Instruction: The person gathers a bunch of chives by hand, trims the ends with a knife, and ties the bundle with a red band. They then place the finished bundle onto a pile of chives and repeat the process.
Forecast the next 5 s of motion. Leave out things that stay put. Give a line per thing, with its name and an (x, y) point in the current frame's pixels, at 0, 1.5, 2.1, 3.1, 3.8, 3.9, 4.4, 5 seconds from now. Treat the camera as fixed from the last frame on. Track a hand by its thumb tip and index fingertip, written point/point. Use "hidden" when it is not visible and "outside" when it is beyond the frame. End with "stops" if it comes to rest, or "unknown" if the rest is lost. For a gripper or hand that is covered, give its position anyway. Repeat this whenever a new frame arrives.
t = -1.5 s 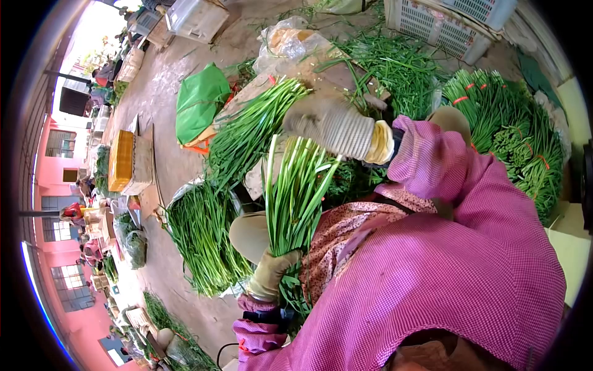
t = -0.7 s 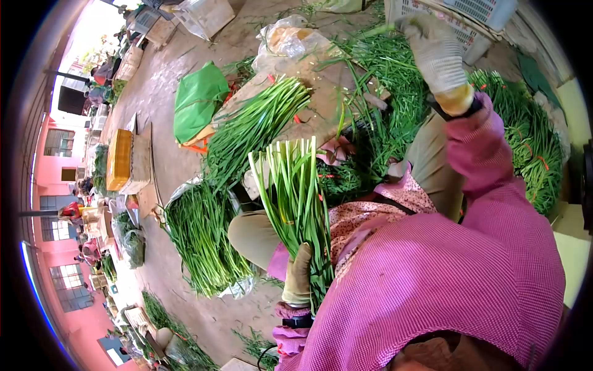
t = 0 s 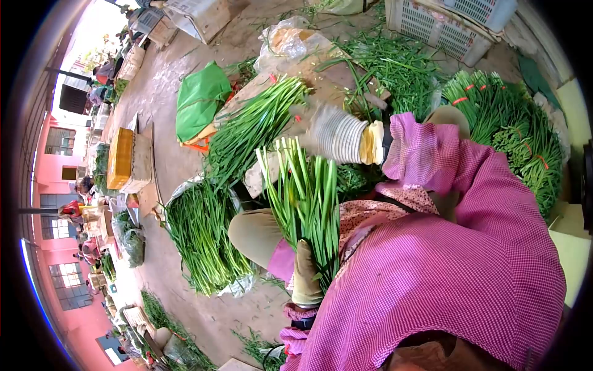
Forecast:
bunch of chives: (306, 213) (308, 207) (309, 205) (308, 203) (309, 205) (311, 204) (308, 202) (313, 202)
left hand: (300, 240)/(318, 226) (296, 242)/(308, 218) (319, 249)/(319, 236) (322, 247)/(323, 236) (312, 242)/(325, 241) (312, 242)/(325, 240) (315, 240)/(321, 233) (315, 239)/(325, 232)
right hand: (311, 148)/(295, 141) (333, 127)/(337, 112) (320, 82)/(316, 79) (325, 88)/(321, 81) (335, 149)/(329, 145) (341, 124)/(334, 121) (324, 157)/(331, 160) (306, 129)/(317, 133)

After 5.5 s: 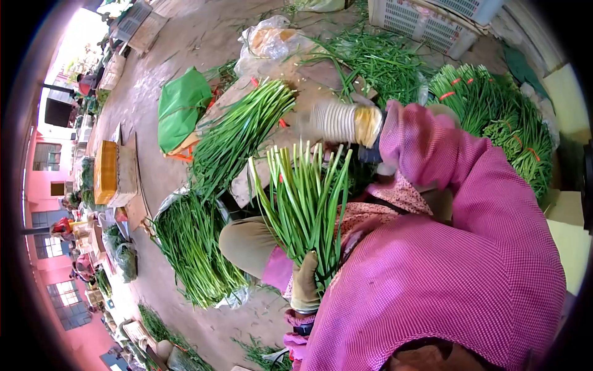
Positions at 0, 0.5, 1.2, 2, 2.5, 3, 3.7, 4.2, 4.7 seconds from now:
bunch of chives: (304, 211) (299, 213) (310, 216) (302, 218) (309, 220) (316, 211) (319, 215) (318, 218) (328, 221)
left hand: (312, 254)/(313, 241) (317, 254)/(315, 241) (319, 249)/(321, 236) (315, 244)/(287, 226) (310, 237)/(273, 202) (323, 219)/(323, 208) (318, 216)/(330, 210) (308, 215)/(325, 211) (313, 214)/(329, 211)
right hand: (300, 113)/(309, 112) (303, 173)/(316, 166) (283, 139)/(283, 120) (300, 151)/(274, 174) (310, 149)/(292, 169) (308, 167)/(298, 144) (309, 163)/(301, 152) (313, 126)/(313, 122) (327, 178)/(322, 168)

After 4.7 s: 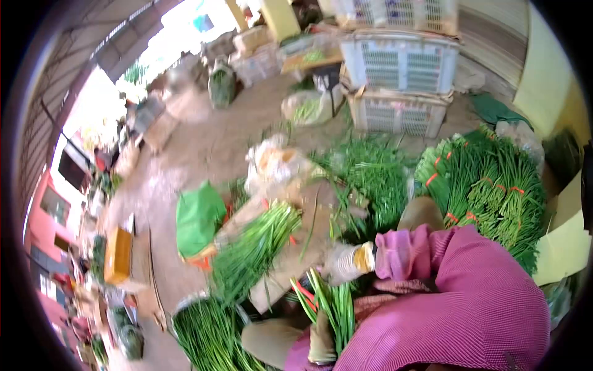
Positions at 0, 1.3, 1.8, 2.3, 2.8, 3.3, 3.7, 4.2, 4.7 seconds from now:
left hand: (322, 309)/(335, 306) (323, 306)/(339, 305) (325, 306)/(338, 305) (327, 309)/(329, 299) (326, 309)/(332, 305) (320, 309)/(334, 306) (337, 311)/(330, 299) (323, 312)/(329, 306) (317, 314)/(332, 306)
right hand: (331, 280)/(326, 272) (309, 281)/(307, 270) (320, 274)/(318, 269) (338, 226)/(339, 229) (328, 258)/(326, 250) (336, 214)/(341, 205) (331, 272)/(327, 262) (325, 266)/(321, 259) (336, 210)/(341, 197)

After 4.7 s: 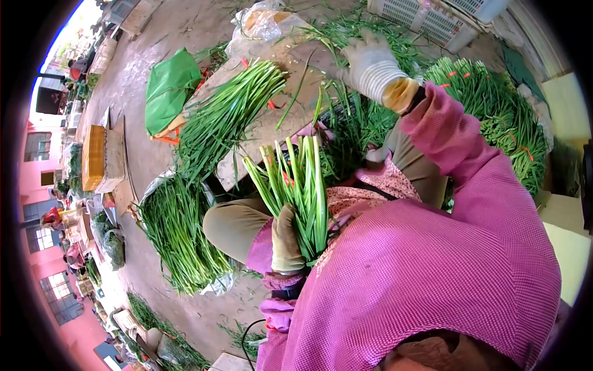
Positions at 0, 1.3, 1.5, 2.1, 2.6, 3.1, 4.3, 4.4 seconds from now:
bunch of chives: (301, 199) (373, 71) (344, 145) (269, 164) (151, 126) (223, 105) (224, 113) (224, 114)
left hand: (289, 203)/(309, 195) (215, 210)/(180, 187) (336, 179)/(251, 140) (280, 151)/(254, 131) (169, 115)/(162, 87) (245, 102)/(244, 89) (244, 109)/(245, 97) (244, 109)/(245, 97)
right hand: (335, 71)/(344, 58) outside (282, 92)/(279, 65) (247, 108)/(242, 85) (260, 41)/(260, 41) (245, 69)/(245, 69) (253, 68)/(253, 68) (239, 64)/(243, 63)

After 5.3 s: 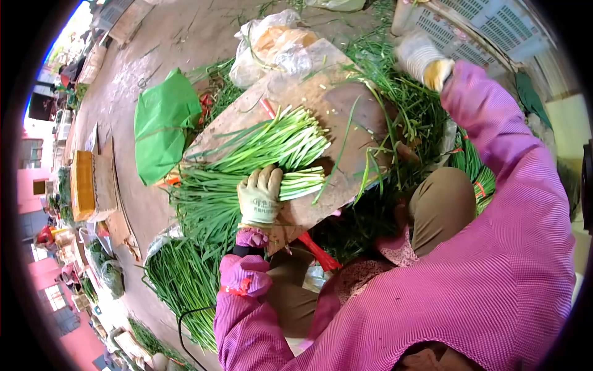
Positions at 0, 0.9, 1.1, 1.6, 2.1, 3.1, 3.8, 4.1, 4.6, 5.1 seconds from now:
left hand: (275, 181)/(278, 168) (283, 185)/(278, 166) (283, 188)/(279, 166) (282, 185)/(280, 168) (280, 189)/(276, 170) (274, 192)/(278, 180) (271, 191)/(276, 178) (273, 190)/(276, 175) (274, 189)/(276, 175) (276, 196)/(275, 175)
right hand: (385, 64)/(391, 56) (325, 133)/(324, 132) (318, 128)/(323, 127) (328, 139)/(336, 136) (346, 134)/(346, 129) (303, 160)/(304, 151) (343, 99)/(338, 108) (374, 89)/(372, 83) (293, 127)/(291, 123) (287, 144)/(278, 143)

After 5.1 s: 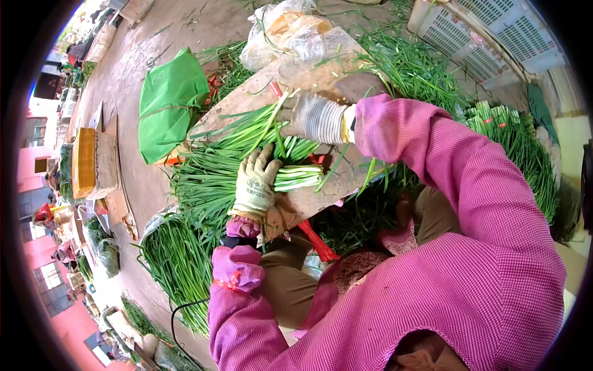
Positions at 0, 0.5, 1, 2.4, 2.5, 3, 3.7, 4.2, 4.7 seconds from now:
bunch of chives: (248, 181) (248, 182) (248, 180) (260, 154) (259, 157) (247, 166) (253, 157) (252, 167) (254, 165)
loose bunch of chives: (252, 139) (252, 139) (252, 139) (256, 140) (256, 142) (241, 147) (253, 139) (249, 144) (246, 143)
left hand: (279, 180)/(279, 159) (277, 178)/(281, 162) (277, 182)/(281, 161) (291, 145)/(279, 113) (292, 146)/(278, 111) (298, 151)/(269, 104) (295, 151)/(269, 113) (282, 148)/(283, 126) (289, 152)/(291, 132)
right hand: (295, 128)/(286, 127) (292, 123)/(290, 118) (390, 78)/(388, 72) (326, 95)/(323, 85) (315, 107)/(310, 88) (306, 135)/(298, 105) (258, 86)/(269, 84) (302, 124)/(300, 108) (284, 130)/(283, 114)

